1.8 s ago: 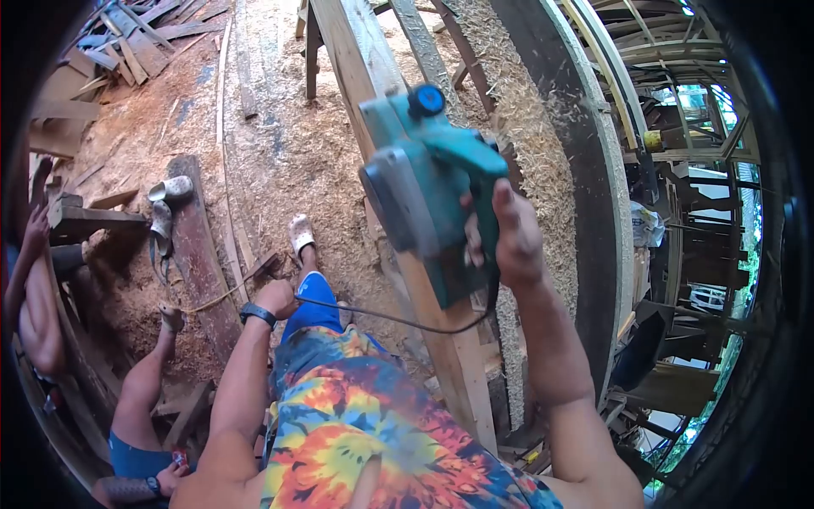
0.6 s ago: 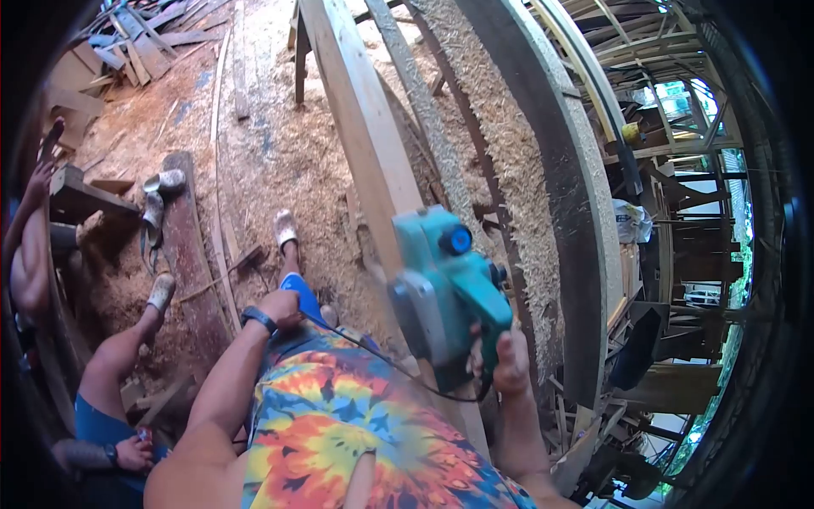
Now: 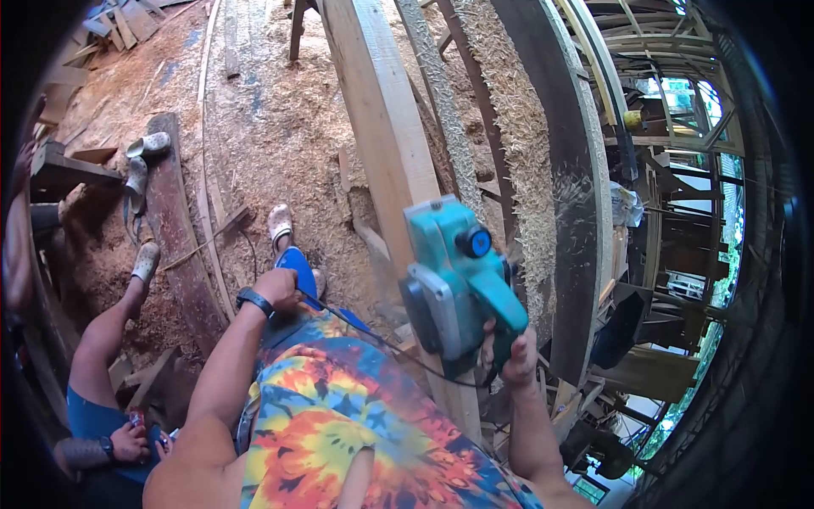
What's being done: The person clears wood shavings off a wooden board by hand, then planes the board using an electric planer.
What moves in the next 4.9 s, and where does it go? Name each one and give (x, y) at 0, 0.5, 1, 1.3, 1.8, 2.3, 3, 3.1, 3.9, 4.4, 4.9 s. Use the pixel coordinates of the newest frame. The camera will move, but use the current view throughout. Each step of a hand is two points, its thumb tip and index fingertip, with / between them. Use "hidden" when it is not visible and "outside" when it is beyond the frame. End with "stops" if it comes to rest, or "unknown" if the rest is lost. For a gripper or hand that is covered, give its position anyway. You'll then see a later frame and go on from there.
teal electric planer: (458, 282) (387, 18) (443, 211) (464, 317) (478, 413) (473, 380) (394, 59) (387, 45) (480, 409) (471, 346) (408, 127)
black power cord: (401, 352) (371, 220) (275, 131) (360, 240) (375, 394) (421, 399) (379, 153) (322, 148) (378, 383) (414, 376) (414, 289)
left hand: (299, 294)/(290, 288) (268, 243)/(258, 241) (242, 232)/(235, 234) (265, 293)/(254, 293) (344, 383)/(342, 378) (332, 365)/(329, 362) (285, 297)/(278, 296) (279, 290)/(271, 289) (356, 377)/(352, 374) (322, 349)/(319, 347) (306, 292)/(296, 295)
right hand: (527, 341)/(488, 325) outside unknown

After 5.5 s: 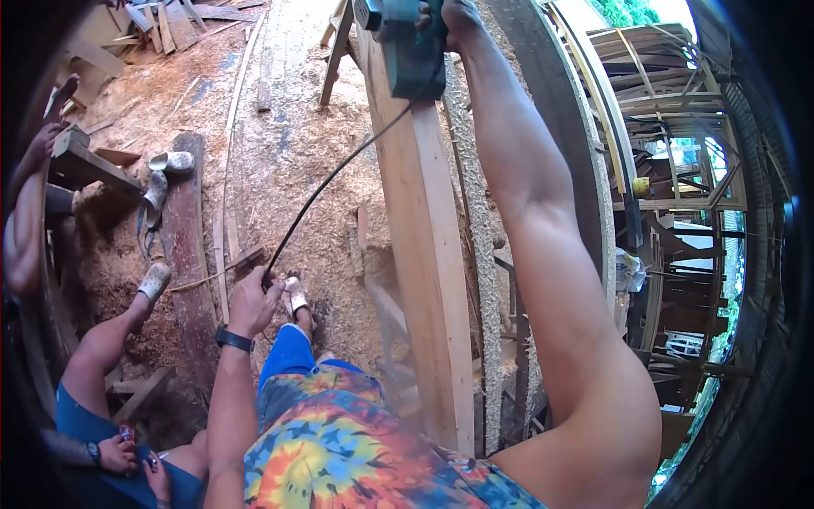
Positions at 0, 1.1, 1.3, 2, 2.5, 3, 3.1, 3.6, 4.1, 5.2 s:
teal electric planer: (407, 36) (472, 259) (451, 139) outside (438, 96) (449, 135) (436, 86) outside outside (410, 7)
black power cord: (343, 163) (395, 357) (392, 319) (324, 45) (358, 262) (367, 276) (364, 256) (341, 69) (341, 82) (375, 197)
left hand: (280, 284)/(271, 280) (318, 284)/(314, 279) (310, 245)/(302, 241) (276, 132)/(271, 136) (271, 212)/(262, 211) (294, 223)/(286, 223) (290, 206)/(280, 207) (270, 113)/(264, 118) (258, 123)/(247, 128) (288, 178)/(276, 181)
right hand: outside/(420, 7) (539, 307)/(498, 302) (519, 161)/(480, 181) outside (498, 115)/(465, 139) (510, 159)/(472, 177) (491, 96)/(460, 119) outside outside outside/(432, 8)

